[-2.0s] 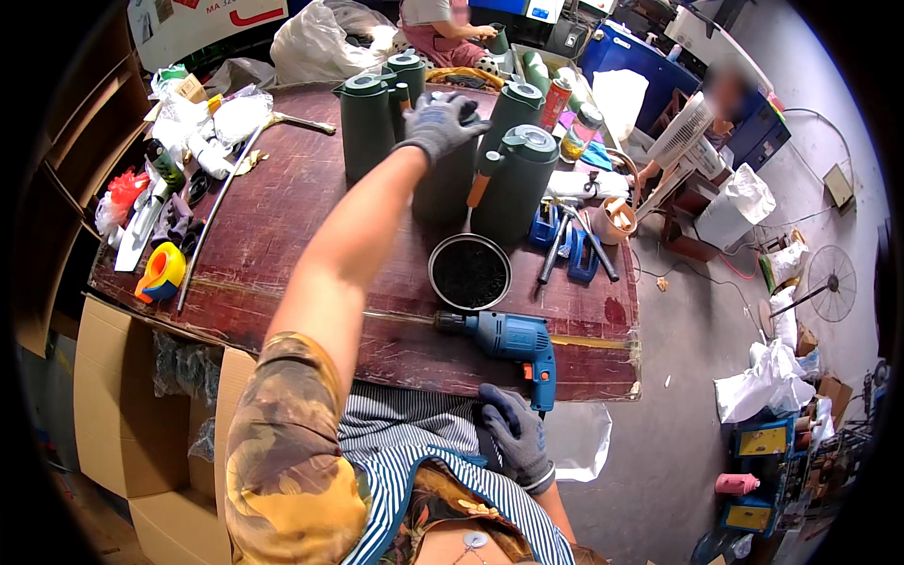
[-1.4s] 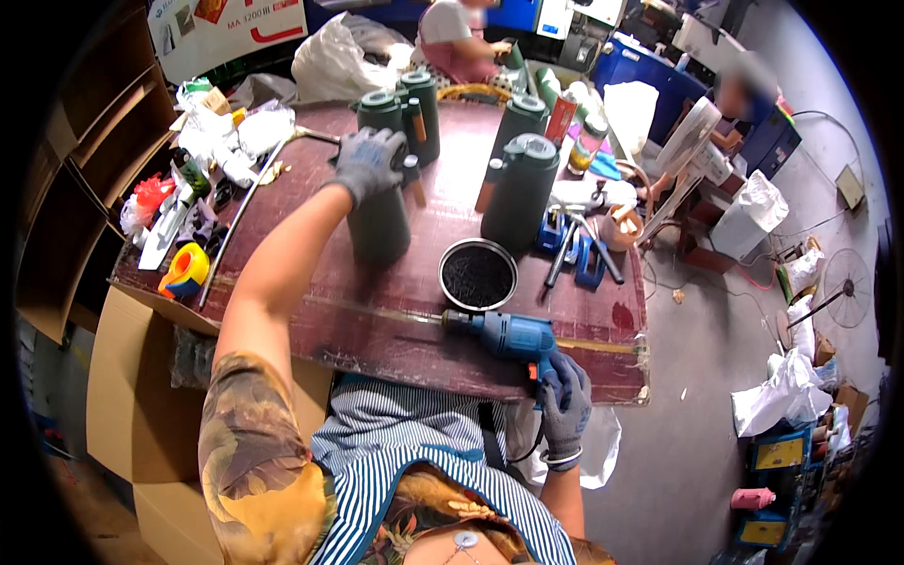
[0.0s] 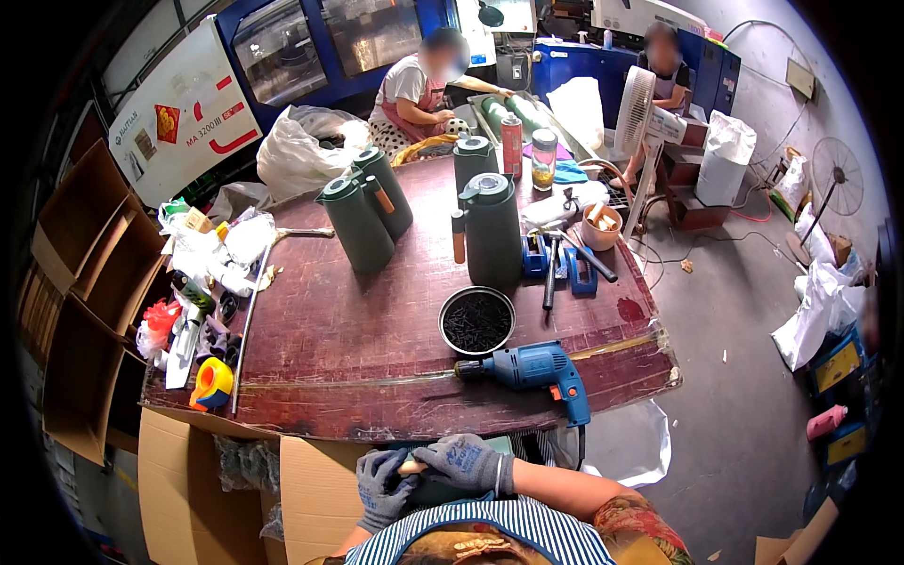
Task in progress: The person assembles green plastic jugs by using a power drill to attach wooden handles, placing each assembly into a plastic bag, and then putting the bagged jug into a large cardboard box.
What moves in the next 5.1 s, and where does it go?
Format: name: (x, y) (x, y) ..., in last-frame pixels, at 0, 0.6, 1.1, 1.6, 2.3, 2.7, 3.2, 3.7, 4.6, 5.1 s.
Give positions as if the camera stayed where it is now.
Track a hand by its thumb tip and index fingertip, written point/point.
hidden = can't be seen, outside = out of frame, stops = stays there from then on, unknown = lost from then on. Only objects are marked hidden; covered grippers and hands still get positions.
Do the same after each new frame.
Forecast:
blue power drill: (534, 367) (534, 367) (536, 381) (537, 380) (547, 403) (545, 403) (545, 404) (542, 400) (562, 401) (545, 402)
small black screw: hidden hidden hidden hidden hidden (425, 379) (425, 378) (424, 377) (464, 430) hidden
left hand: (418, 478)/(404, 455) (408, 447)/(399, 427) (402, 430)/(400, 405) (487, 322)/(491, 297) (404, 342)/(409, 334) (413, 376)/(415, 370) (422, 385)/(424, 374) (417, 375)/(421, 364) (422, 431)/(427, 406) (421, 433)/(424, 413)
right hand: (425, 472)/(425, 460) (480, 433)/(485, 383) (564, 435)/(585, 391) (561, 439)/(580, 398) (585, 439)/(581, 424) (590, 419)/(560, 430) (589, 423)/(559, 431) (591, 417)/(558, 427) (617, 396)/(596, 419) (602, 403)/(583, 421)

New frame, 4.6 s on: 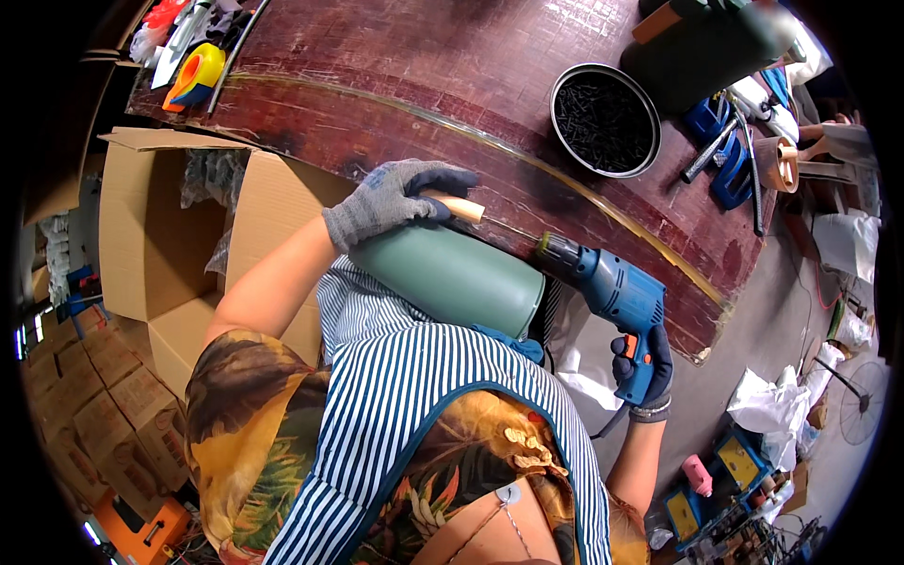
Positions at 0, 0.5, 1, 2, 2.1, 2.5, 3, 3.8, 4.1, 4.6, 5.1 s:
green plastic jug with wooden handle: (446, 274) (447, 274) (444, 273) (371, 147) (380, 137) (377, 112) stops
blue power drill: (620, 291) (607, 281) (607, 286) (633, 243) stops
clear plastic bag: hidden hidden hidden hidden hidden (596, 328) (612, 347) (615, 344) (607, 335) (541, 390) (252, 116)
left hand: (444, 214)/(468, 180) (440, 213)/(458, 185) (439, 214)/(459, 185) (396, 107)/(429, 91) (422, 102)/(451, 90) (459, 242)/(523, 226) (546, 388)/(590, 391) (653, 336)/(668, 335) (639, 261)/(653, 242) (428, 343)/(468, 319) (206, 91)/(234, 52)
right hand: (661, 329)/(626, 328) (647, 328)/(615, 318) (625, 344)/(605, 310) (629, 336)/(628, 332) (612, 332)/(613, 330) (625, 339)/(627, 337) (632, 380)/(647, 369) (600, 347)/(636, 327) (619, 351)/(642, 340) (690, 360)/(701, 323) (541, 121)/outside

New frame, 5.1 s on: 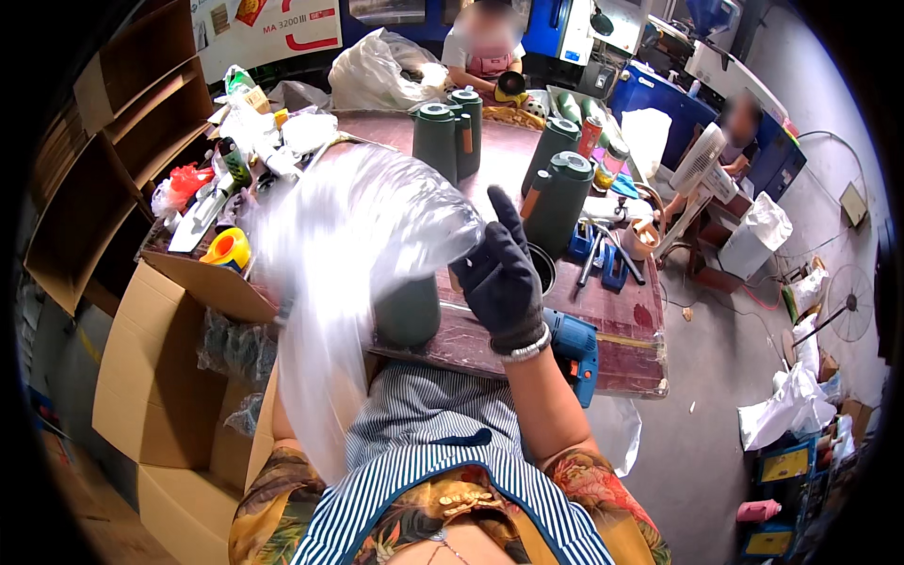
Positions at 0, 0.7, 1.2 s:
clear plastic bag: (360, 261) (373, 278) (387, 289)
left hand: (307, 247)/(327, 229) (328, 290)/(338, 276) (347, 292)/(358, 281)
right hand: (496, 244)/(492, 201) (475, 235)/(482, 207) (458, 291)/(460, 279)

